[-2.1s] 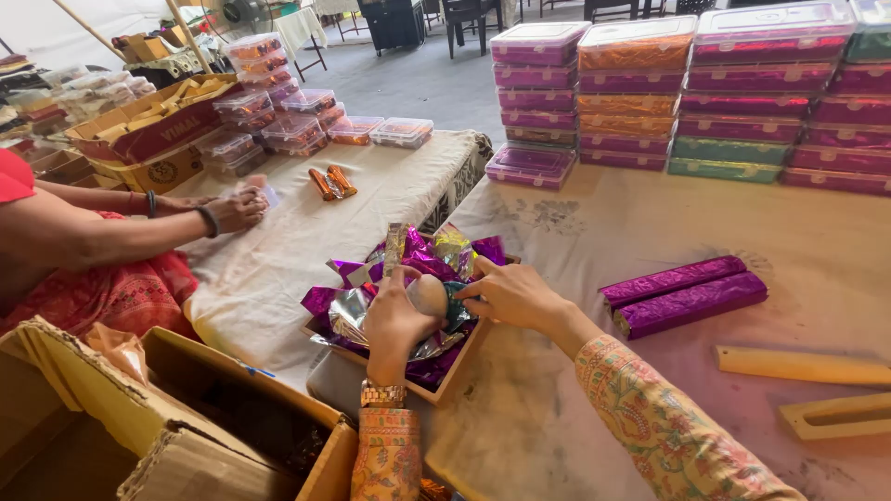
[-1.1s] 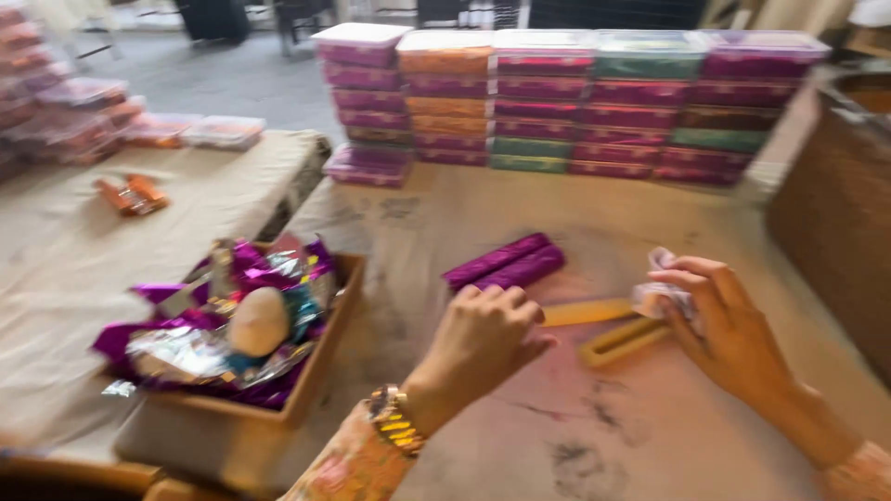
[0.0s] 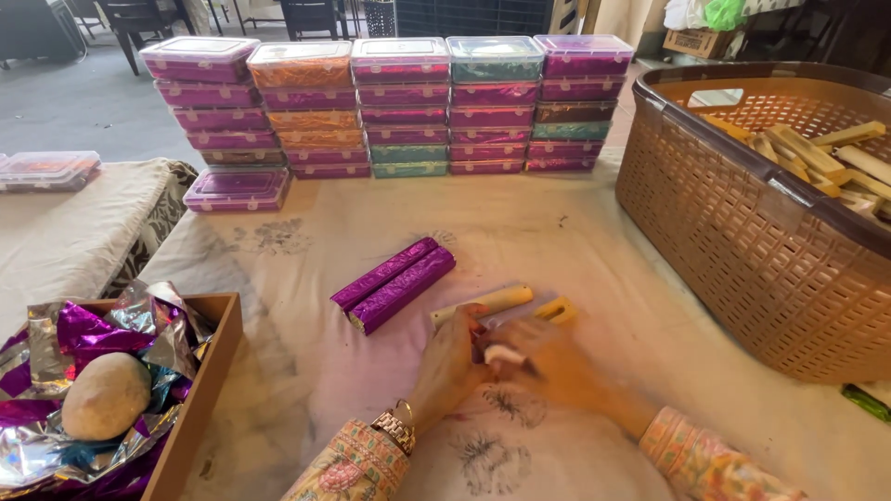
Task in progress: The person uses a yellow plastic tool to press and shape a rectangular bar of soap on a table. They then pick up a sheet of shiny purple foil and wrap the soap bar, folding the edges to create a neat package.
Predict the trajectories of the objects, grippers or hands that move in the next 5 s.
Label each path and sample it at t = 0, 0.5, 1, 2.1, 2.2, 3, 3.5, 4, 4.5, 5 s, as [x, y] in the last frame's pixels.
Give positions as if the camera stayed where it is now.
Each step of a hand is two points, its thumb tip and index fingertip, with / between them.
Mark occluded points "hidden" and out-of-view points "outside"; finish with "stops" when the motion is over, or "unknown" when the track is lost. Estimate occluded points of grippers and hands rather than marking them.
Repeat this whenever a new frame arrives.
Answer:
yellow slotted bar: [536, 327] [525, 329] [539, 323] [529, 320] [521, 330] [520, 328] [520, 328] [523, 323] [523, 319] [531, 309]
small pale pink cloth: [501, 355] [548, 303] [500, 341] [507, 347] [519, 311] [524, 304] [534, 299] [548, 292] [521, 318] [499, 330]
left hand: [497, 364]/[482, 310] [502, 363]/[483, 311] [505, 361]/[482, 305] [501, 362]/[478, 311] [506, 362]/[479, 314] [501, 361]/[481, 315] [501, 361]/[479, 316] [498, 361]/[479, 315] [483, 339]/[478, 324] [494, 356]/[480, 321]
right hand: [502, 362]/[500, 340] [550, 313]/[549, 288] [513, 353]/[498, 340] [512, 364]/[492, 339] [534, 339]/[502, 320] [541, 325]/[524, 303] [550, 314]/[539, 297] [558, 309]/[551, 298] [538, 337]/[518, 316] [522, 349]/[499, 328]

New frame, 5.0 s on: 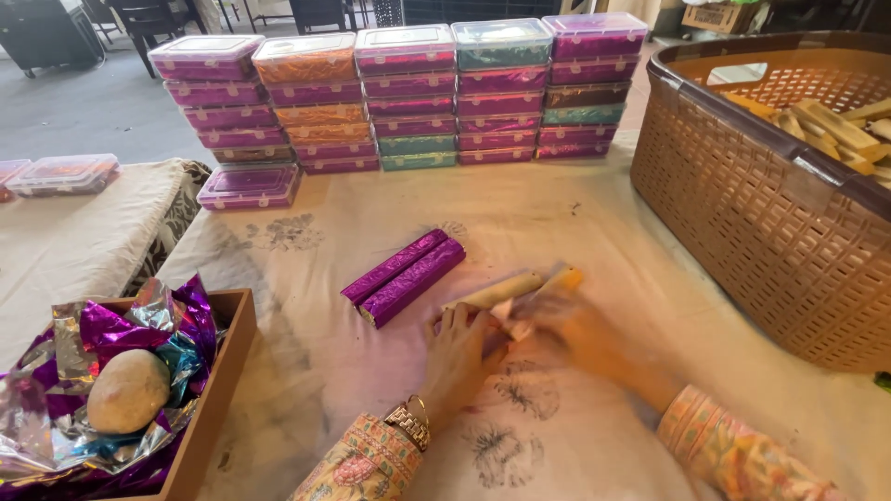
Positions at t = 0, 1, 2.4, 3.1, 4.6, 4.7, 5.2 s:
yellow slotted bar: [544, 299] [547, 292] [540, 307] [528, 310] [527, 303] [529, 310] [534, 303]
small pale pink cloth: [512, 321] [518, 318] [551, 289] [562, 294] [523, 328] [539, 318] [541, 330]
left hand: [507, 348]/[493, 313] [524, 345]/[507, 316] [524, 351]/[508, 320] [522, 358]/[507, 330] [504, 326]/[492, 312] [502, 331]/[495, 312] [519, 352]/[501, 326]
right hand: [536, 340]/[512, 319] [544, 330]/[530, 317] [562, 317]/[541, 285] [568, 306]/[552, 284] [528, 335]/[512, 312] [544, 327]/[527, 311] [541, 349]/[530, 328]

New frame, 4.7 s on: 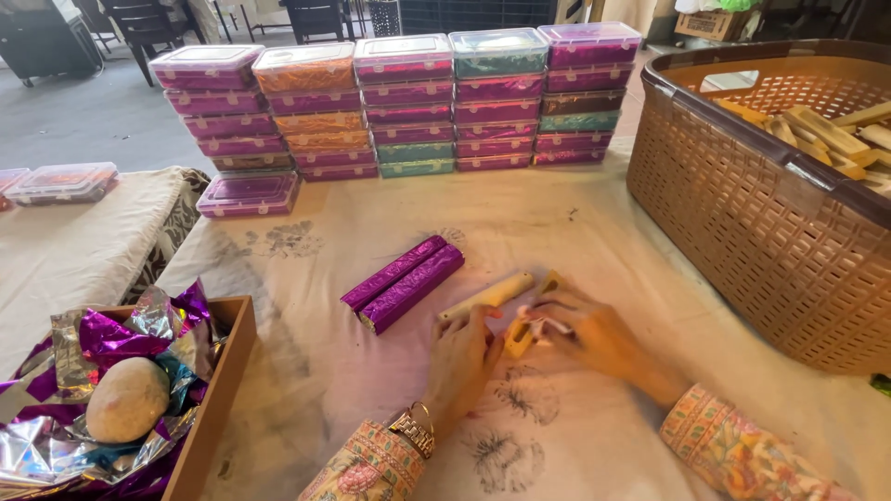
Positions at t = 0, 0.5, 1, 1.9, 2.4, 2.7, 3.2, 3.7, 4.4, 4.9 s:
yellow slotted bar: [530, 315] [536, 308] [533, 309] [537, 319] [533, 319] [540, 310] [540, 317] [530, 326] [606, 257] [627, 269]
yellow slotted bar: [487, 298] [487, 298] [487, 298] [487, 298] [487, 298] [487, 298] [487, 298] [487, 298] [491, 301] [526, 335]
small pale pink cloth: [540, 323] [543, 335] [528, 343] [553, 295] [558, 291] [509, 342] [512, 345] [549, 337] [613, 265] [532, 315]
left hand: [503, 336]/[497, 317] [520, 357]/[503, 331] [523, 356]/[505, 316] [513, 348]/[501, 307] [516, 354]/[499, 300] [513, 356]/[495, 300] [513, 350]/[495, 301] [508, 344]/[498, 308] [471, 326]/[475, 306] [518, 364]/[517, 326]
right hand: [546, 332]/[529, 316] [542, 354]/[532, 333] [540, 355]/[521, 338] [565, 319]/[551, 300] [572, 311]/[552, 291] [528, 357]/[510, 342] [529, 357]/[513, 336] [551, 346]/[536, 323] [617, 280]/[610, 260] [554, 329]/[535, 309]

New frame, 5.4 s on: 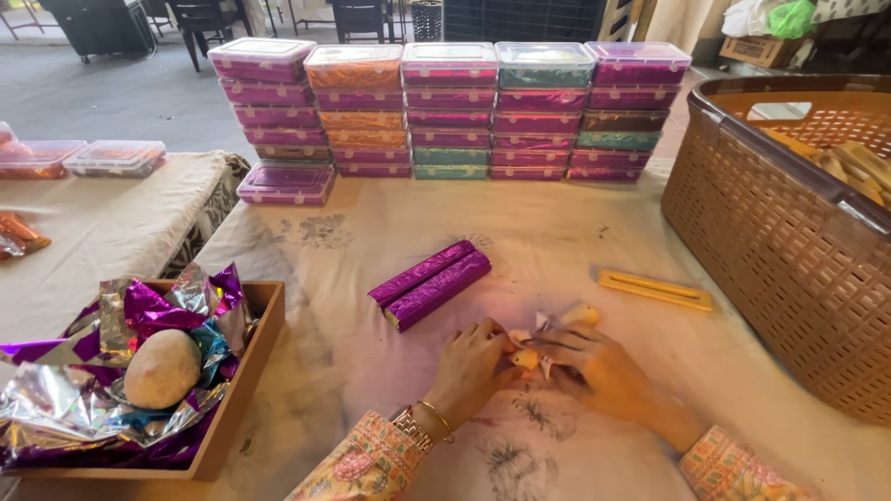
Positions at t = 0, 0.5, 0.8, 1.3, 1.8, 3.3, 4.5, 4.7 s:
small pale pink cloth: [535, 345] [568, 313] [538, 345] [535, 353] [540, 335] [558, 337] [557, 321] [530, 347]
right hand: [558, 369]/[531, 340] [595, 341]/[573, 317] [560, 364]/[536, 340] [558, 368]/[535, 349] [564, 358]/[534, 342] [565, 339]/[544, 318] [570, 351]/[550, 325] [555, 365]/[529, 341]

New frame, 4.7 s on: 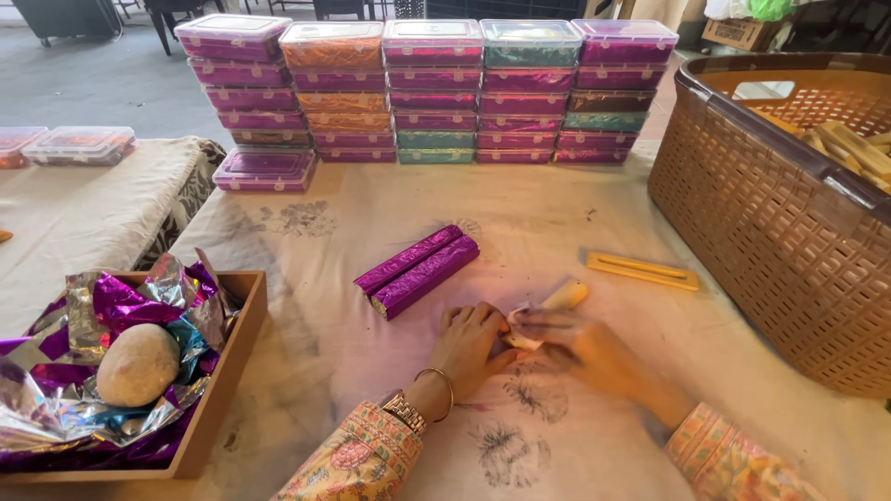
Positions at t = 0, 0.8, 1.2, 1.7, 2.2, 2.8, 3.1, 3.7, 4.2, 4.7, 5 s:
small pale pink cloth: [521, 330] [565, 293] [562, 293] [552, 304] [522, 335] [519, 344] [570, 293] [552, 301] [565, 302] [576, 284] [521, 332]
right hand: [545, 348]/[519, 324] [578, 326]/[559, 305] [579, 319]/[558, 302] [564, 332]/[545, 315] [542, 356]/[522, 342] [531, 370]/[515, 346] [582, 318]/[570, 304] [569, 328]/[551, 314] [577, 322]/[558, 303] [591, 311]/[577, 296] [537, 366]/[518, 340]

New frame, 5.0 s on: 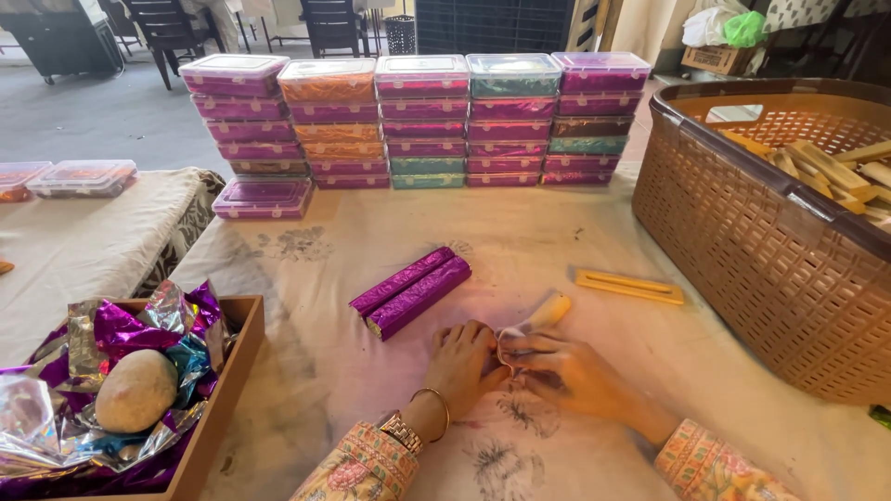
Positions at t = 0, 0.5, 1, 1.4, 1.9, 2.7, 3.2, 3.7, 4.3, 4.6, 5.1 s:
small pale pink cloth: [511, 349] [515, 344] [528, 329] [565, 299] [537, 323] [552, 303] [553, 304] [558, 313] [556, 307] [512, 345] [510, 346]
left hand: [507, 371]/[495, 345] [510, 372]/[495, 348] [514, 371]/[496, 347] [509, 366]/[493, 346] [493, 355]/[500, 342] [501, 363]/[490, 326] [507, 363]/[493, 329] [507, 366]/[493, 326] [509, 370]/[496, 332] stops
right hand: [528, 383]/[508, 357] [536, 362]/[509, 333] [547, 358]/[525, 339] [578, 319]/[566, 300] [554, 343]/[536, 325] [565, 330]/[550, 309] [567, 331]/[549, 311] [563, 338]/[544, 316] [564, 334]/[554, 317] [532, 367]/[518, 350] [530, 369]/[516, 356]

